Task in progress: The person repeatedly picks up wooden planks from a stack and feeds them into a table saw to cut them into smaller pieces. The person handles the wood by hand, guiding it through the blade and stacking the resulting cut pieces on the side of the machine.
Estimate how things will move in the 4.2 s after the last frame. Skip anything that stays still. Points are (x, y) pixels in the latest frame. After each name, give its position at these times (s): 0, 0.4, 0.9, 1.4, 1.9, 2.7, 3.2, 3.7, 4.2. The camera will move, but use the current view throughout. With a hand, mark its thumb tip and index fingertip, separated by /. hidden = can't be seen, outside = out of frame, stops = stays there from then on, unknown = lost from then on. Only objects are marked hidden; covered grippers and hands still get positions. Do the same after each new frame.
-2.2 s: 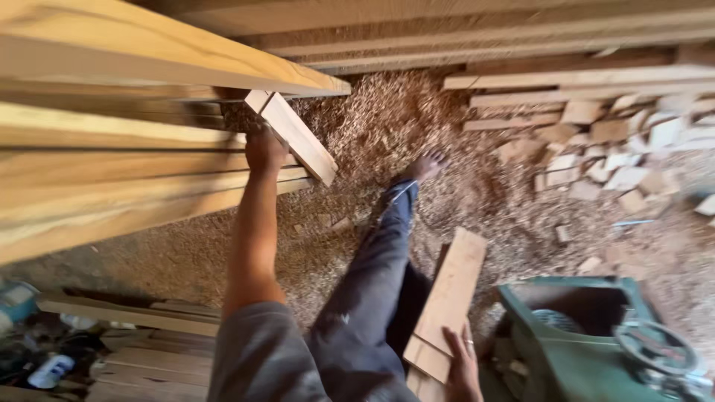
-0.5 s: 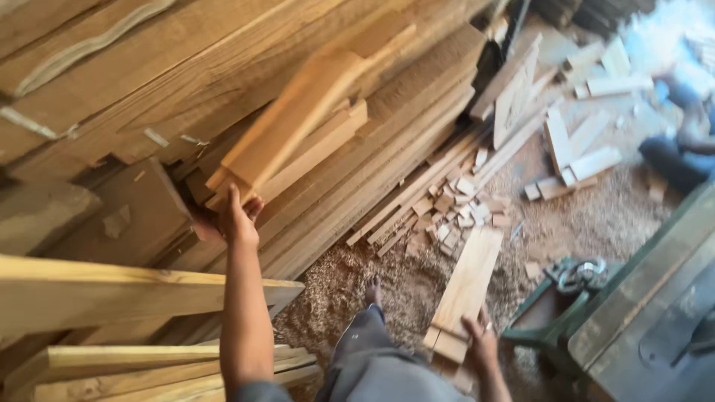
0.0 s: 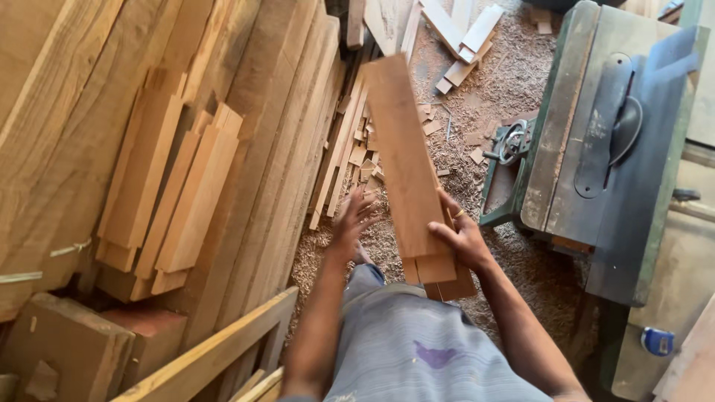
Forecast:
golden wooden plank with tenon ends: (407, 165) (353, 177) (146, 154) (138, 185) (182, 196) hidden hidden hidden hidden
reddish dark-grained plank with tenon ends: (442, 223) (414, 183) (479, 194) (511, 235) (516, 238) (535, 255) (542, 234) (552, 273) (548, 201)
left hand: (356, 192)/(364, 190) (348, 172)/(349, 173) (153, 185)/(119, 182) (133, 197)/(109, 194) (513, 207)/(494, 184) (533, 253)/(522, 221) (542, 226)/(531, 197) (541, 264)/(569, 240) (566, 217)/(554, 210)
right hand: (432, 225)/(439, 190) (437, 214)/(437, 190) (495, 220)/(508, 198) (528, 275)/(497, 270) (550, 288)/(562, 248) (529, 354)/(511, 347) (540, 326)/(523, 319) (553, 373)/(525, 359) (549, 349)/(544, 343)

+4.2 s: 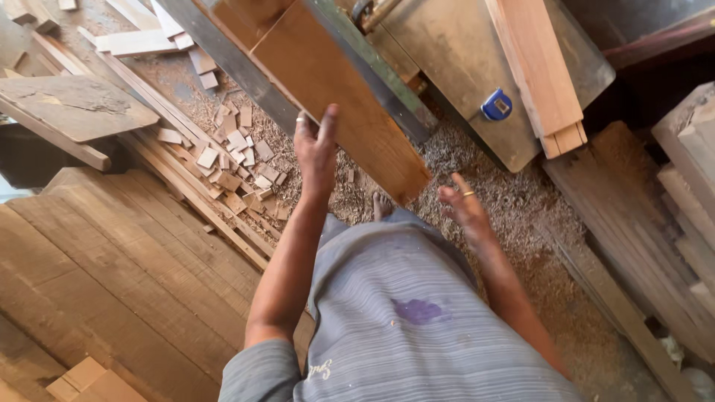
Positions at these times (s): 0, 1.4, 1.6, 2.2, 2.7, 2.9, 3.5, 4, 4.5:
golden wooden plank with tenon ends: hidden hidden hidden hidden hidden hidden outside outside (177, 201)
reddish dark-grained plank with tenon ends: (330, 95) (361, 103) (388, 132) (564, 84) (542, 71) stops
left hand: (332, 114)/(329, 110) (345, 111)/(327, 101) (368, 134)/(360, 135) (485, 165)/(482, 139) (265, 210)/(257, 203) (170, 294)/(149, 304) outside outside (223, 185)/(204, 183)
right hand: (451, 190)/(454, 178) (430, 174)/(419, 182) (456, 203)/(441, 204) (558, 206)/(554, 193) (592, 153)/(595, 153) (476, 164)/(478, 165) (401, 176)/(404, 180) (391, 197)/(395, 202) (361, 197)/(353, 185)

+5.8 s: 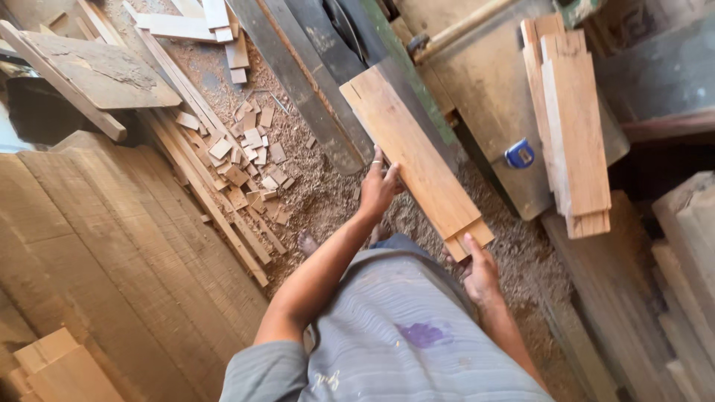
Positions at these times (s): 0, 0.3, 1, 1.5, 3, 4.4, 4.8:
golden wooden plank with tenon ends: (413, 162) (404, 142) (431, 172) (398, 145) (413, 164) hidden hidden
left hand: (399, 165)/(376, 145) (381, 141)/(362, 123) (412, 180)/(400, 146) (404, 151)/(398, 160) (410, 177)/(398, 177) outside outside
right hand: (469, 237)/(457, 236) (456, 214)/(445, 215) (494, 248)/(480, 235) (466, 244)/(457, 242) (469, 248)/(461, 242) (438, 208)/(440, 217) (430, 213)/(433, 216)

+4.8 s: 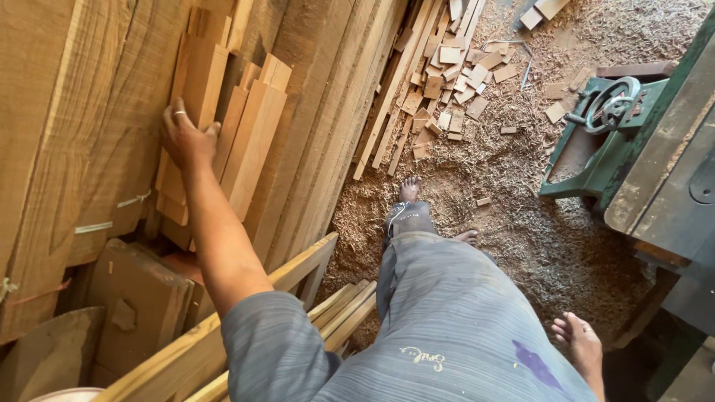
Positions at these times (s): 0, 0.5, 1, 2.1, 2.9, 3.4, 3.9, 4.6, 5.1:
tan wooden plank with tenon ends: (192, 117) (172, 103) (407, 13) (635, 277) (666, 234) outside (624, 284) (664, 249) (662, 259)
left hand: (219, 122)/(175, 93) (187, 107)/(160, 95) (426, 60)/(413, 48) (627, 255)/(614, 214) (655, 209)/(647, 172) (671, 336)/outside (622, 254)/(600, 247) (628, 232)/(629, 193) (630, 237)/(610, 209)
right hand: (569, 305)/(561, 306) (548, 304)/(540, 304) (478, 243)/(529, 199) (586, 367)/(555, 341) (597, 317)/(576, 305) outside (565, 361)/(551, 343) (592, 328)/(573, 312) (601, 340)/(577, 320)

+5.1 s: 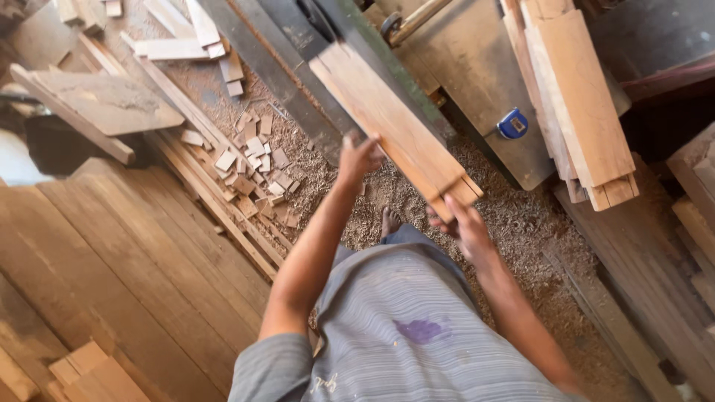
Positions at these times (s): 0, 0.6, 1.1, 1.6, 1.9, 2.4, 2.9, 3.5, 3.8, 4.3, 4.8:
tan wooden plank with tenon ends: (393, 128) (574, 106) (599, 100) stops
pinkish wooden plank with tenon ends: (98, 376) (98, 376) (98, 376) (98, 376) outside outside (125, 218) (321, 136) (380, 161) (408, 140) (389, 116)
left hand: (376, 135)/(359, 131) (472, 180)/(473, 153) (230, 229)/(222, 225) (152, 384)/outside (163, 380)/outside (148, 373)/(121, 392) (168, 216)/(161, 209) (304, 138)/(304, 132) (366, 148)/(338, 130) (405, 167)/(383, 146) (387, 135)/(365, 117)
right hand: (451, 198)/(435, 203) (606, 225)/(591, 214) (576, 199)/(561, 220) (432, 176)/(435, 182) (419, 189)/(421, 191) (413, 196)/(414, 200) (365, 196)/(361, 196) (421, 219)/(414, 214) (460, 230)/(449, 221) (469, 213)/(457, 215) (446, 182)/(435, 190)

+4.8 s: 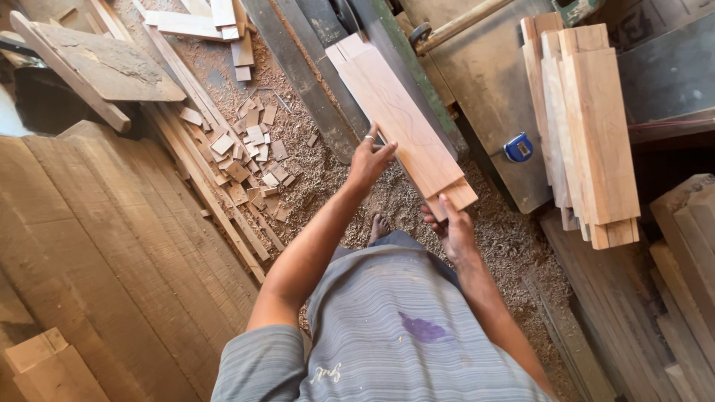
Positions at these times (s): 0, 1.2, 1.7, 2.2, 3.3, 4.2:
pinkish wooden plank with tenon ends: (400, 125) (401, 148) (427, 167) (402, 125) (603, 168) hidden
orange-brown wooden plank with tenon ends: (54, 371) (54, 371) (54, 371) (54, 371) hidden outside
left hand: (393, 144)/(373, 122) (375, 122)/(368, 122) (415, 187)/(394, 163) (388, 140)/(370, 124) (497, 211)/(499, 180) (84, 350)/(34, 392)
right hand: (444, 198)/(431, 203) (472, 245)/(468, 230) (473, 250)/(462, 249) (448, 205)/(438, 212) (588, 279)/(574, 263) (421, 221)/(427, 227)

